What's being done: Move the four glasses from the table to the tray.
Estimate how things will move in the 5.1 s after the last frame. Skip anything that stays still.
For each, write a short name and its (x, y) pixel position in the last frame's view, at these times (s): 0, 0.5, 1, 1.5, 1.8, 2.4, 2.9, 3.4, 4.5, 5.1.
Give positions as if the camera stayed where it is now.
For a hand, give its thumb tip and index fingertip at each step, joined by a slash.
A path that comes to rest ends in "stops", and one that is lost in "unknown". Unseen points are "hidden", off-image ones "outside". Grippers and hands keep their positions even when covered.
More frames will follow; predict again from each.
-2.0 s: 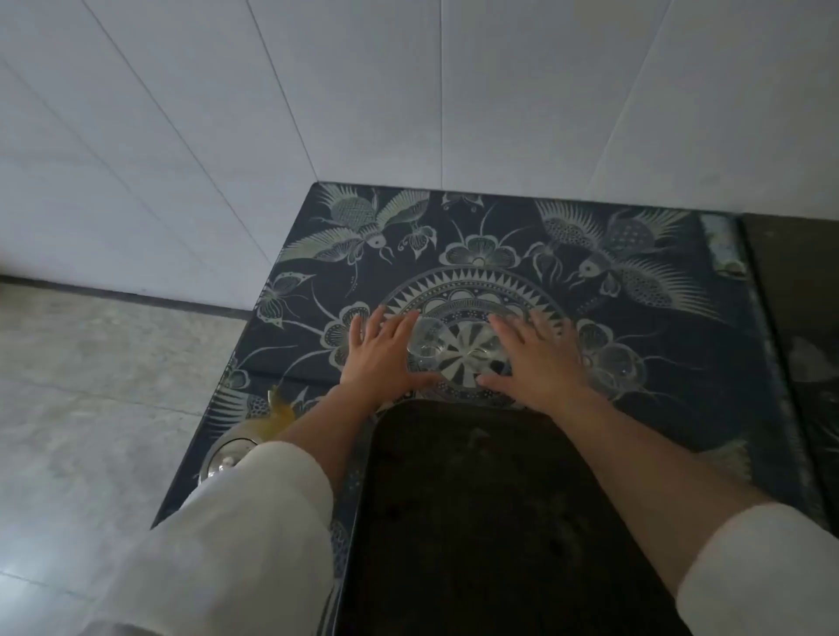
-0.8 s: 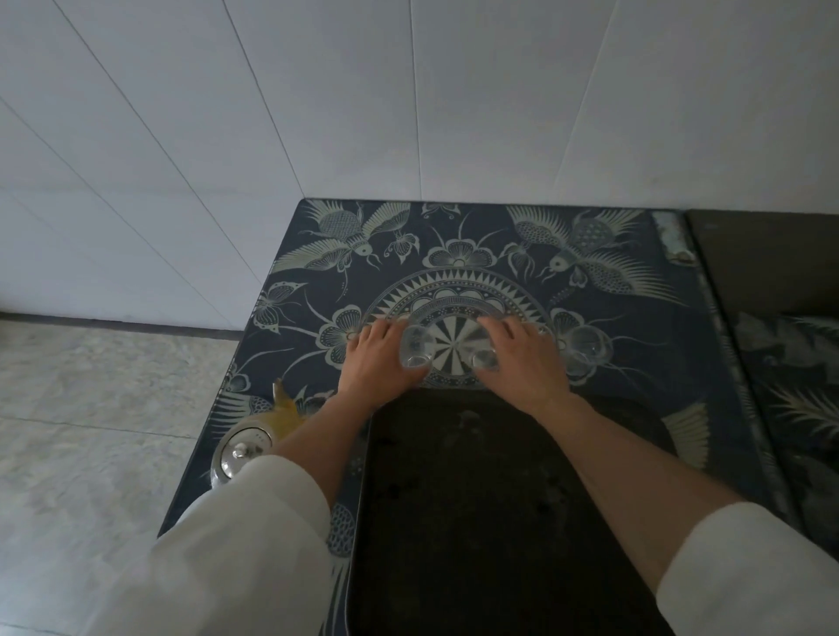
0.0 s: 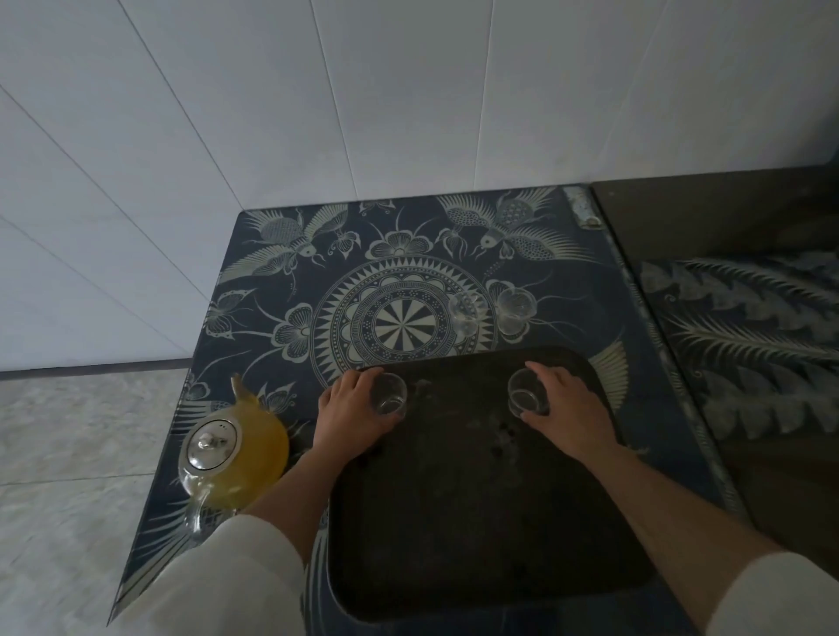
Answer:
clear plastic glass: (463, 311) (463, 311) (463, 311) (463, 311) (463, 311) (469, 310) (455, 305) (416, 334) (403, 512) (406, 522)
clear plastic glass: (514, 308) (514, 308) (514, 308) (514, 308) (514, 308) (512, 316) (520, 308) (536, 323) (558, 494) (558, 498)
left hand: (403, 409)/(380, 366) (403, 425)/(383, 373) (410, 394)/(372, 335) (458, 338)/(427, 290) (481, 320)/(453, 275) (482, 326)/(461, 287) (468, 322)/(447, 284) (433, 355)/(408, 305) (426, 543)/(389, 475) (430, 551)/(392, 485)
right hand: (520, 414)/(530, 360) (526, 420)/(531, 365) (531, 379)/(553, 335) (536, 337)/(555, 299) (527, 330)/(544, 289) (508, 323)/(525, 280) (516, 319)/(529, 280) (527, 345)/(548, 300) (546, 528)/(569, 465) (546, 528)/(565, 465)

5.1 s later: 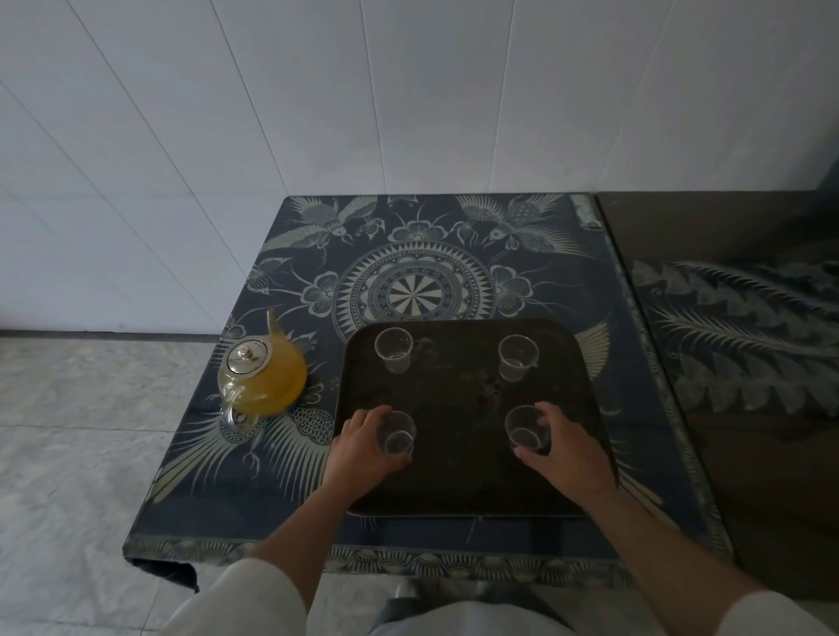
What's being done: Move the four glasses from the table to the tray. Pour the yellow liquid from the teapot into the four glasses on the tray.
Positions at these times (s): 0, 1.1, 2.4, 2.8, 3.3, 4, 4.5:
glass teapot with metal lid: (262, 375) (262, 375) (262, 375) (262, 375) (266, 374) (266, 376) (245, 344)
left hand: (413, 455)/(388, 405) (421, 444)/(383, 384) (237, 406)/(211, 394) (237, 404)/(242, 411) (240, 402)/(251, 401) (235, 395)/(248, 406) (206, 364)/(210, 381)
right hand: (513, 449)/(536, 404) (516, 430)/(540, 387) (305, 345)/(319, 318) (285, 333)/(303, 328) (272, 327)/(273, 334) (276, 329)/(280, 347) (252, 295)/(259, 320)

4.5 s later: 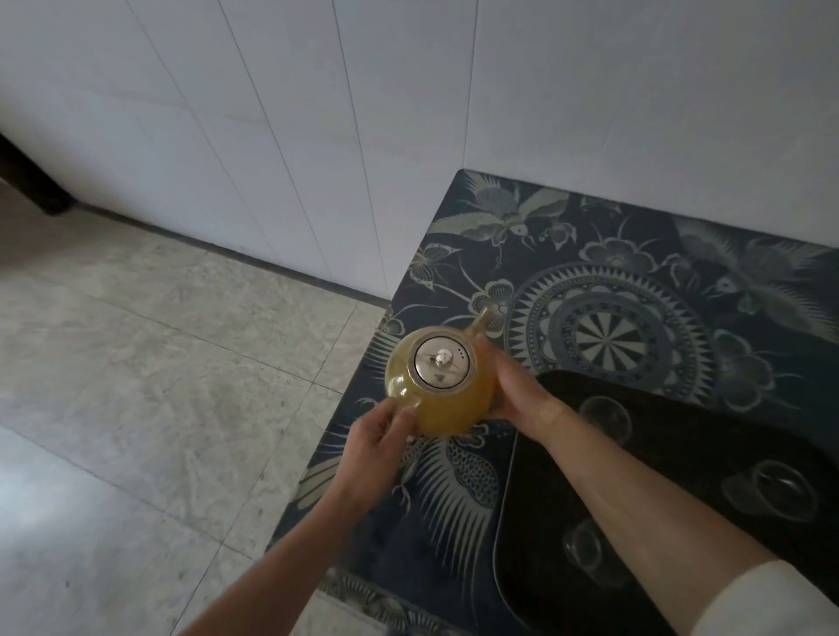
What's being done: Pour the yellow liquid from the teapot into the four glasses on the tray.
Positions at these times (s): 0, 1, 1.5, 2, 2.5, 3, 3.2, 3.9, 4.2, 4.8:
glass teapot with metal lid: (442, 380) (581, 572) outside (530, 634) (524, 633) (520, 624) (516, 623) (517, 629) (519, 629) (508, 633)
left hand: (412, 409)/(417, 435) (540, 635)/outside outside outside outside (490, 624)/outside (490, 621)/outside (492, 622)/outside (498, 620)/outside (486, 624)/outside
right hand: (472, 330)/(452, 346) (647, 529)/(604, 498) (615, 608)/(577, 571) (590, 612)/(557, 578) (582, 616)/(548, 582) (572, 600)/(543, 584) (569, 597)/(542, 585) (568, 603)/(540, 596) (570, 603)/(543, 597) (560, 609)/(525, 597)

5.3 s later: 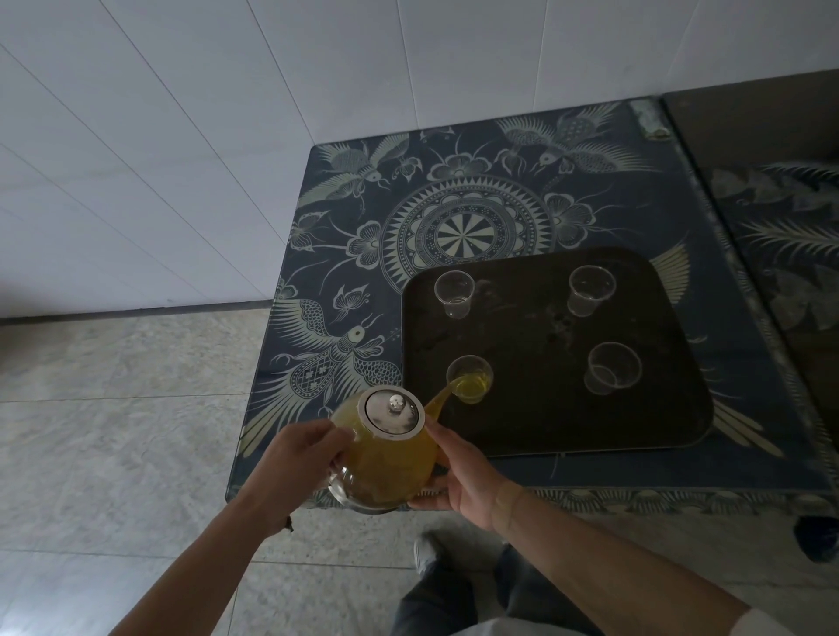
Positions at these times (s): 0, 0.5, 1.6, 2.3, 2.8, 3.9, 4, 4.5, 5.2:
glass teapot with metal lid: (383, 446) (379, 448) (377, 449) (376, 446) (377, 444) (368, 412) (364, 407) (342, 362) (364, 320)
left hand: (349, 434)/(339, 463) (346, 433)/(335, 462) (348, 432)/(334, 461) (348, 430)/(334, 456) (349, 426)/(334, 456) (329, 408)/(319, 438) (319, 402)/(311, 433) (296, 358)/(286, 389) (325, 312)/(314, 333)
right hand: (423, 418)/(411, 433) (417, 419)/(404, 436) (416, 421)/(401, 438) (416, 420)/(401, 437) (417, 417)/(402, 435) (411, 384)/(412, 390) (405, 377)/(408, 383) (385, 328)/(391, 338) (400, 293)/(402, 307)

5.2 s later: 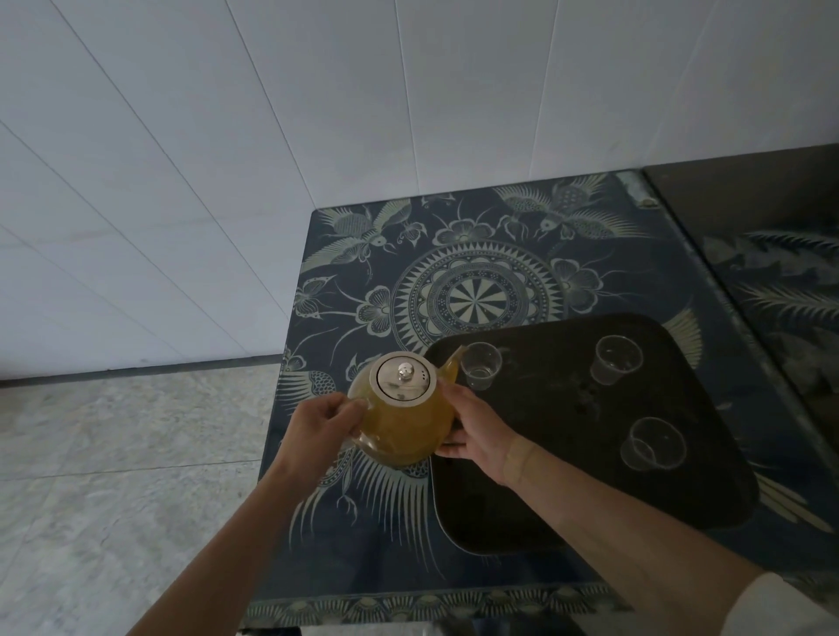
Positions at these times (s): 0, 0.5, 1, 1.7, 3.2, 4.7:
left hand: (362, 403)/(354, 430) (378, 387)/(359, 417) (380, 382)/(371, 401) (387, 374)/(377, 396) (384, 372)/(373, 397) (382, 373)/(369, 396)
right hand: (438, 376)/(433, 386) (440, 374)/(432, 388) (438, 371)/(429, 388) (441, 374)/(426, 388) (436, 377)/(417, 392) (434, 379)/(413, 394)

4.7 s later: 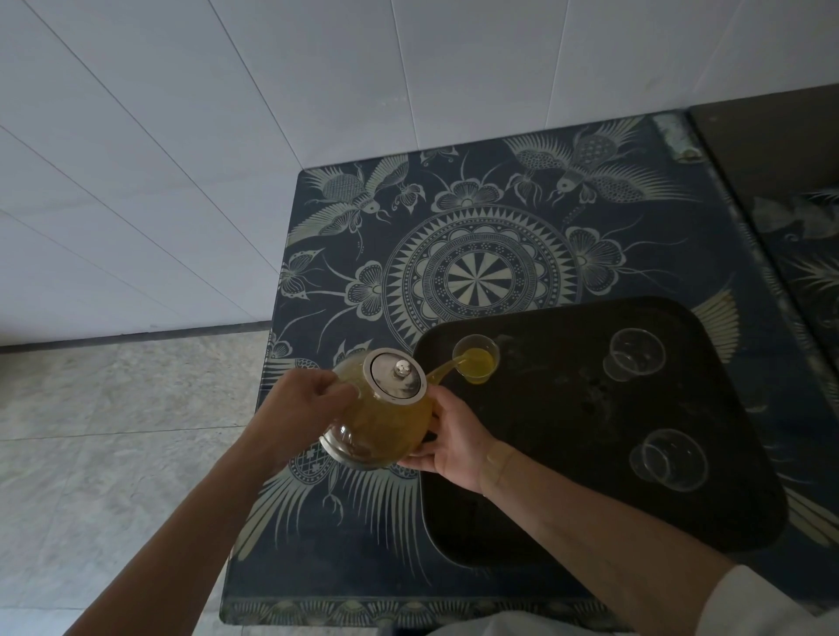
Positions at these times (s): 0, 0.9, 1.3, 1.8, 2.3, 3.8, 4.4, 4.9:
glass teapot with metal lid: (379, 407) (378, 405) (378, 403) (377, 403) (378, 401) (411, 424) (530, 505) (630, 565)
left hand: (353, 388)/(340, 413) (353, 385)/(338, 414) (355, 384)/(340, 413) (354, 385)/(339, 411) (355, 383)/(339, 408) (359, 417)/(340, 462) (484, 497)/(455, 556) (602, 581)/outside
right hand: (419, 384)/(399, 396) (420, 383)/(399, 396) (420, 382)/(398, 396) (420, 382)/(398, 395) (421, 382)/(401, 394) (464, 390)/(463, 387) (599, 463)/(575, 448) (681, 511)/(642, 499)

